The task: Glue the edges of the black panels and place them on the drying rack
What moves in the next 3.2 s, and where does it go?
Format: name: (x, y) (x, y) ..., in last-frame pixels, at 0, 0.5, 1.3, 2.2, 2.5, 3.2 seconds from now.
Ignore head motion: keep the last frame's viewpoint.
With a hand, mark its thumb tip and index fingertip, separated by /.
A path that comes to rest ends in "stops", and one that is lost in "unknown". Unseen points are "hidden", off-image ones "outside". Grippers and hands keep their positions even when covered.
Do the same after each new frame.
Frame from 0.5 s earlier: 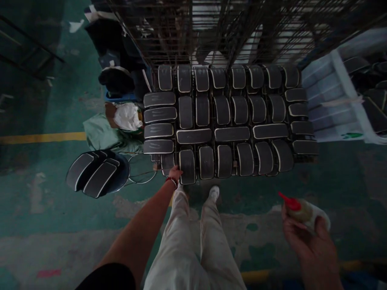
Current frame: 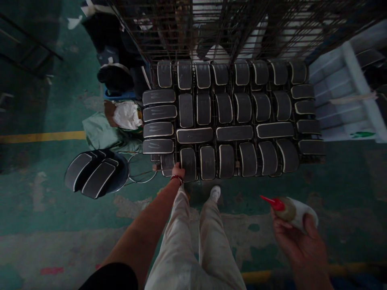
white-wrapped glue bottle with red nozzle: (294, 213) (283, 213) (200, 219) (152, 187) (156, 180) (140, 214)
white wiping cloth: hidden hidden hidden (163, 169) (157, 175) (131, 200)
left hand: (185, 163)/(184, 163) (184, 165)/(183, 165) (211, 238)/(199, 205) (155, 188)/(152, 184) (159, 183)/(156, 179) (142, 217)/(140, 207)
right hand: (302, 212)/(292, 205) (290, 211)/(276, 204) (207, 213)/(198, 218) (165, 180)/(167, 179) unknown

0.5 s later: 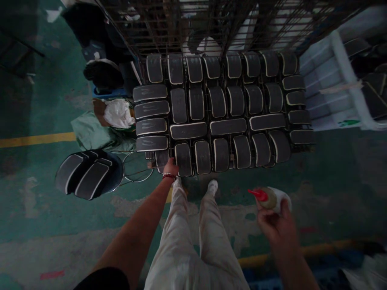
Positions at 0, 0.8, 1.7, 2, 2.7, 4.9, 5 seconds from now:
white-wrapped glue bottle with red nozzle: (273, 199) (194, 211) (148, 185) (151, 178) (135, 212) hidden hidden
white wiping cloth: hidden hidden (158, 167) (152, 172) (124, 199) hidden hidden
left hand: (177, 160)/(176, 160) (204, 228)/(192, 198) (151, 186)/(147, 182) (154, 180)/(151, 177) (138, 214)/(135, 205) unknown
right hand: (279, 197)/(266, 191) (201, 205)/(192, 210) (160, 177)/(162, 176) unknown

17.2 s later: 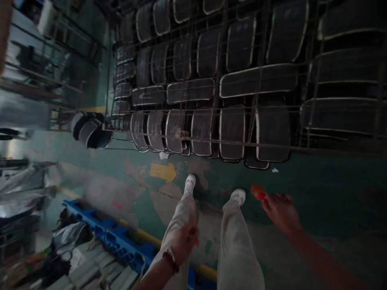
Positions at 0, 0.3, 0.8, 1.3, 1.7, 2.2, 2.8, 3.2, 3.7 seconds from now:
white wiping cloth: (164, 155) (164, 155) (164, 155) (164, 155) (156, 159) (54, 165) hidden hidden hidden
amber glue bottle with red nozzle: (259, 193) (181, 219) (128, 173) (149, 168) (140, 169) outside hidden hidden hidden
right hand: (265, 200)/(266, 202) (186, 229)/(182, 232) (117, 175)/(126, 167) (145, 170)/(150, 165) (137, 168)/(143, 163) outside/(11, 186) unknown

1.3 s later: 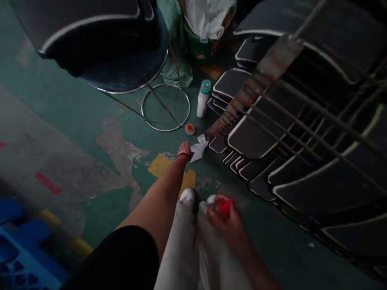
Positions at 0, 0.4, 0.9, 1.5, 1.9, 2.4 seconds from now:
white wiping cloth: (199, 148) (197, 168) hidden hidden hidden hidden
left hand: (196, 147)/(193, 144) (196, 167)/(196, 165) unknown

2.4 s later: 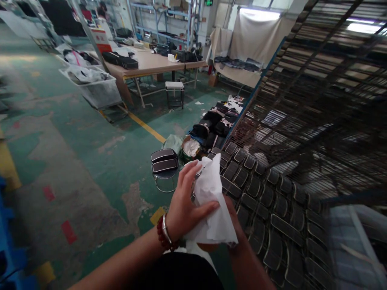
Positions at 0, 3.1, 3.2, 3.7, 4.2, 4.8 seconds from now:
white wiping cloth: (212, 201) (201, 177) (197, 162) (201, 186) (218, 199) (218, 187)
amber glue bottle with red nozzle: (209, 245) (194, 217) (194, 214) (212, 226) (236, 241) (236, 230)
left hand: (219, 203)/(203, 170) (205, 161)/(205, 160) (199, 152)/(198, 154) (205, 171)/(205, 172) (232, 177)/(229, 176) (220, 165)/(218, 163)
right hand: (212, 202)/(201, 196) (194, 182)/(188, 184) (199, 185)/(191, 190) (213, 192)/(203, 195) (226, 191)/(205, 204) (218, 199)/(215, 199)

